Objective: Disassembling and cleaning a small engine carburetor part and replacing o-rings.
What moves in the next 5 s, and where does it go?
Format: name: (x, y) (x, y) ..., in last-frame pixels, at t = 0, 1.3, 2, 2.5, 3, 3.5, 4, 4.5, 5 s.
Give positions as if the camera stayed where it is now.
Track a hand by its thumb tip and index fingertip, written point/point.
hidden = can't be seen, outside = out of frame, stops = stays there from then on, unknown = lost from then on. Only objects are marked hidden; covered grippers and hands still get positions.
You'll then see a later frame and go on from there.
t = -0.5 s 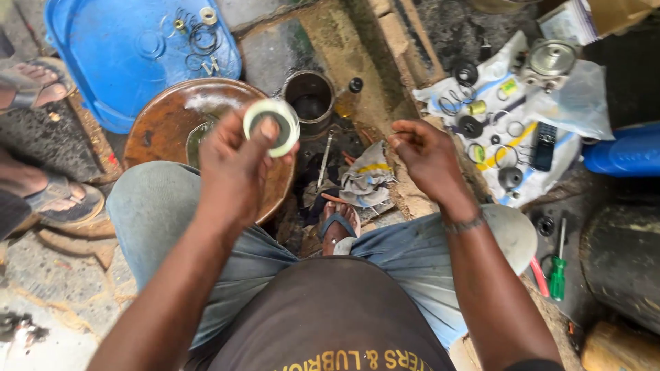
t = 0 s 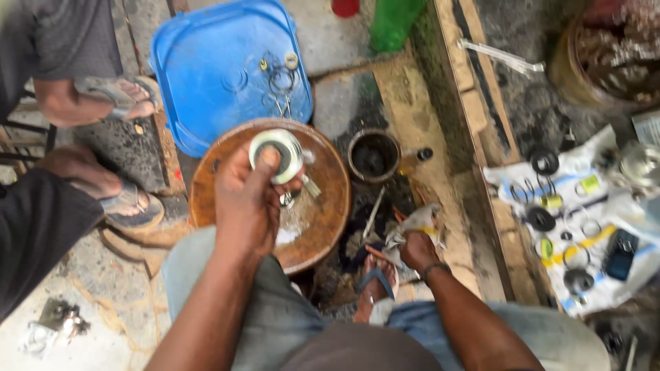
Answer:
round metal piston with white rim and dark centre: (275, 156) (397, 235) (385, 182) (394, 190) (379, 188) (368, 161) (359, 177) (368, 176) (375, 167)
dirty crumpled white rag: (410, 235) (411, 307) (412, 280) (401, 226) (409, 227) (409, 227) (394, 222) (402, 233) (396, 217)
left hand: (271, 150)/(280, 143) (403, 243)/(413, 219) (385, 175)/(392, 170) (398, 186)/(403, 178) (385, 181)/(388, 175) (367, 154)/(369, 152) (360, 169)/(364, 160) (372, 171)/(370, 156) (383, 167)/(382, 149)
right hand: (397, 250)/(401, 230) (421, 335)/(426, 325) (439, 285)/(455, 289) (423, 271)/(443, 250) outside (447, 227)/(442, 219) (410, 217)/(420, 206) (413, 224)/(423, 219) (422, 231)/(427, 225)

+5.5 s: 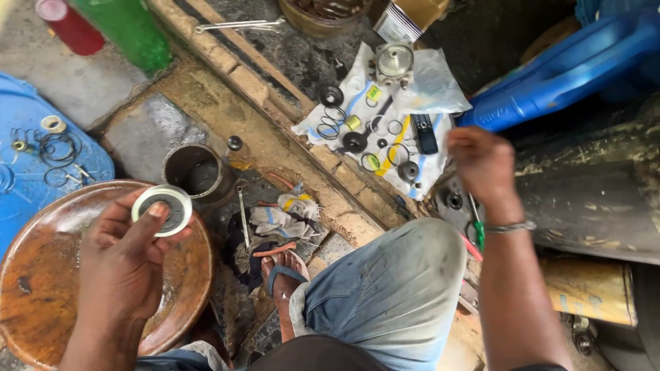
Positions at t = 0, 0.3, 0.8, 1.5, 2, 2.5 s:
round metal piston with white rim and dark centre: (162, 210) (168, 206) (138, 205) (5, 263) (210, 316) (263, 199)
left hand: (158, 207)/(159, 196) (166, 203)/(173, 194) (130, 206)/(144, 202) outside (209, 317)/(203, 295) (251, 225)/(246, 204)
right hand: (447, 147)/(445, 135) (513, 177)/(512, 173) (531, 215)/(531, 212) (304, 168)/(299, 160) (175, 203)/(166, 201) (111, 234)/(102, 230)

